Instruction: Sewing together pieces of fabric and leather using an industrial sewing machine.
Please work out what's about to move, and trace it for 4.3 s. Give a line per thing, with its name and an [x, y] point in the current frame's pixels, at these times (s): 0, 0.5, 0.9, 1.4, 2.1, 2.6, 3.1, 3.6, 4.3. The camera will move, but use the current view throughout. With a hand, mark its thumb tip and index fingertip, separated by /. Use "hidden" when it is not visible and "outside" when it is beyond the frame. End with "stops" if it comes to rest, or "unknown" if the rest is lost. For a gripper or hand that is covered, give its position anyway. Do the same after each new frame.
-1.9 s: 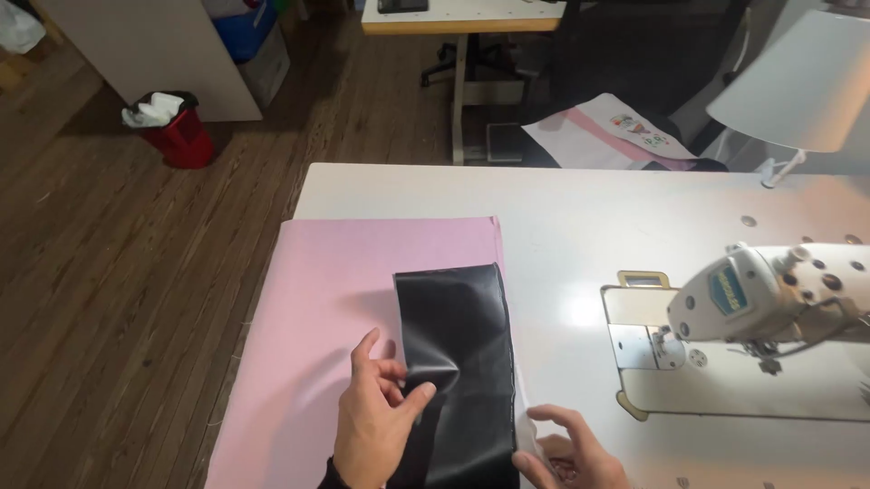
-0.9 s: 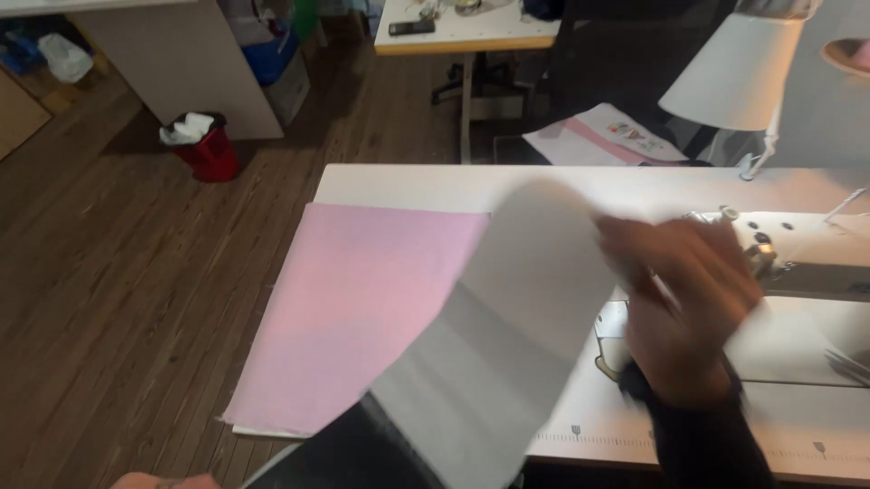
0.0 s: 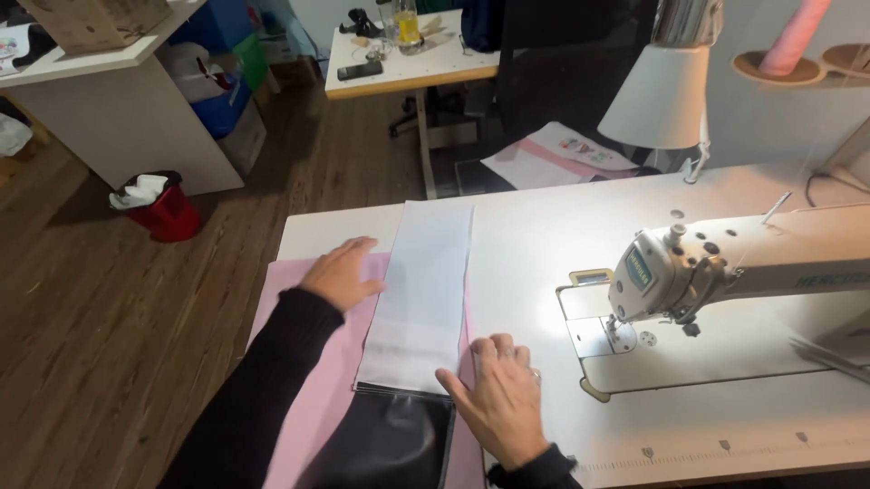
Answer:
white fabric and black leather strip: [415, 333] [436, 340] [457, 294] [515, 341] [445, 351] [447, 366] [461, 405] [463, 379] [469, 385]
large pink fabric piece: [324, 380] [347, 372] [310, 360] [383, 402] [374, 383] [359, 386] [377, 378] stops
left hand: [383, 293]/[367, 248] [419, 307]/[409, 284] [406, 225]/[405, 212] [389, 325]/[384, 318] [364, 229]/[406, 243] [413, 280]/[410, 266] [405, 302]/[400, 285] [412, 291]/[403, 280] [410, 294]/[402, 285]
right hand: [439, 376]/[479, 353] [456, 288]/[494, 274] [512, 202]/[503, 193] [574, 325]/[560, 326] [474, 315]/[475, 306] [514, 476]/[510, 444] outside outside outside

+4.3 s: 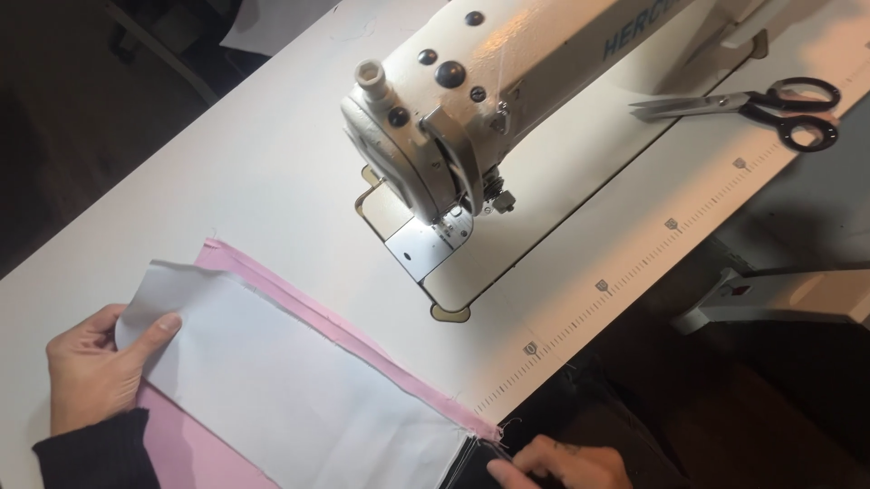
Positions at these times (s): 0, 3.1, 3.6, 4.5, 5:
white fabric and black leather strip: [306, 391] [295, 362] [278, 363] [271, 348] [279, 348]
large pink fabric piece: [197, 451] [101, 476] outside [99, 488] outside
left hand: [174, 322]/[156, 316] [206, 259]/[188, 245] [194, 257]/[196, 260] [201, 250]/[201, 246] [192, 248]/[193, 244]

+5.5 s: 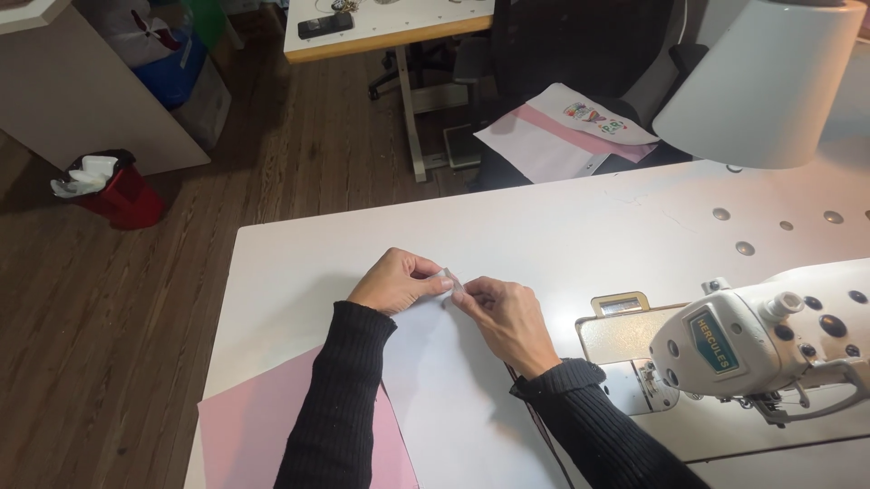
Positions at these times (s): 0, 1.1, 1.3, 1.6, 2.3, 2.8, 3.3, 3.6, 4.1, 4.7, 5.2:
white fabric and black leather strip: [462, 407] [466, 409] [471, 425] [512, 467] [518, 465] [543, 485] outside outside outside outside [636, 474]
large pink fabric piece: [275, 424] [279, 427] [290, 435] [327, 459] [328, 467] [353, 461] outside outside outside outside [450, 466]
left hand: [449, 285]/[449, 281] [454, 284]/[452, 282] [474, 304]/[471, 300] [521, 337]/[509, 327] [529, 344]/[520, 333] [576, 358]/[561, 356] [658, 418]/[635, 416] [657, 426]/[625, 428] [657, 436]/[638, 428] [655, 429]/[638, 417] [656, 405]/[639, 401]
right hand: [455, 296]/[465, 295] [467, 293]/[472, 296] [490, 312]/[491, 317] [536, 352]/[536, 355] [538, 347]/[540, 355] [586, 397]/[587, 406] [682, 485]/[675, 462] [696, 485]/[686, 463] [713, 485]/[703, 464] [697, 475]/[677, 430] [669, 460]/[651, 411]

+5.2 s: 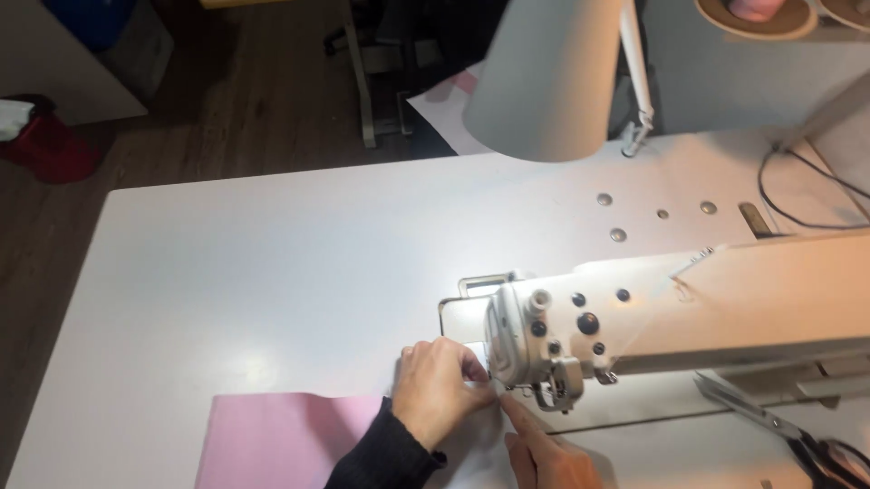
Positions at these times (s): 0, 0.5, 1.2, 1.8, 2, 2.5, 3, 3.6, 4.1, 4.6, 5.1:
white fabric and black leather strip: [473, 451] [467, 480] outside outside outside outside outside outside outside outside outside
large pink fabric piece: [288, 441] [278, 471] [277, 467] [277, 468] [273, 471] outside outside outside outside outside outside
left hand: [492, 389]/[480, 384] [486, 389]/[474, 382] [484, 382]/[470, 376] [483, 385]/[469, 375] [482, 389]/[464, 376] [484, 390]/[458, 380] [488, 391]/[467, 378] [483, 397]/[466, 378] [481, 401]/[463, 385] [479, 401]/[461, 384] [484, 397]/[465, 378]
right hand: [518, 438]/[509, 391] [512, 431]/[507, 381] [504, 421]/[504, 378] [507, 426]/[519, 428] [508, 427]/[520, 425] [502, 448]/[517, 436] outside/[514, 455] outside/[513, 473] outside/[512, 470] outside/[507, 476] outside/[515, 469]

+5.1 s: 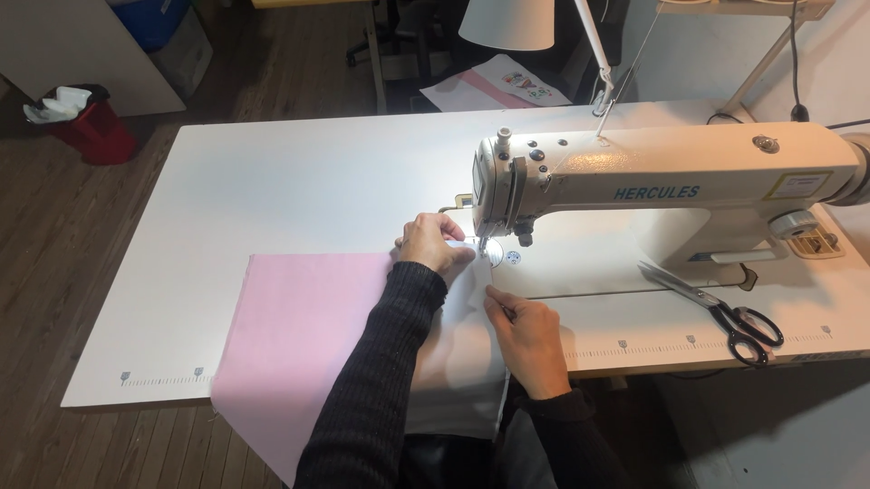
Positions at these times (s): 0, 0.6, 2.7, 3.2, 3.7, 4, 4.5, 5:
white fabric and black leather strip: [459, 364] [416, 321] [449, 347] [448, 347] [437, 334] [450, 347] [451, 344] [444, 328]
large pink fabric piece: [313, 350] [309, 332] [318, 348] [319, 349] [314, 347] [312, 342] [312, 333] [312, 321]
left hand: [471, 259]/[457, 246] [516, 291]/[511, 281] unknown
right hand: [489, 302]/[490, 289] [483, 298]/[487, 289] [492, 293]/[494, 284] [489, 294]/[492, 285] [485, 292]/[489, 281] [486, 291]/[490, 280] [498, 350]/[502, 351] [486, 385]/[480, 395]

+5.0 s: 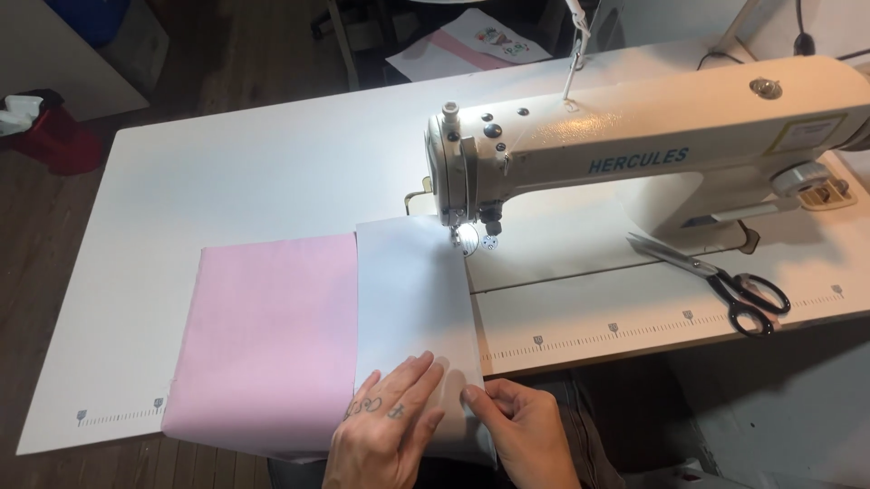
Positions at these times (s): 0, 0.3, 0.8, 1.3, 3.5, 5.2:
white fabric and black leather strip: [419, 337] [419, 329] [423, 336] [429, 340] [431, 387] [416, 284]
large pink fabric piece: [272, 346] [281, 345] [290, 346] [288, 345] [280, 347] [269, 285]
left hand: [437, 411]/[434, 365] [451, 369]/[453, 332] [460, 346]/[471, 310] [452, 351]/[470, 313] [400, 248]/[444, 228] [402, 146]/[423, 133]
right hand: [470, 393]/[466, 401] [467, 393]/[468, 403] [474, 399]/[477, 412] [484, 409]/[481, 414] [507, 469]/[503, 471] unknown

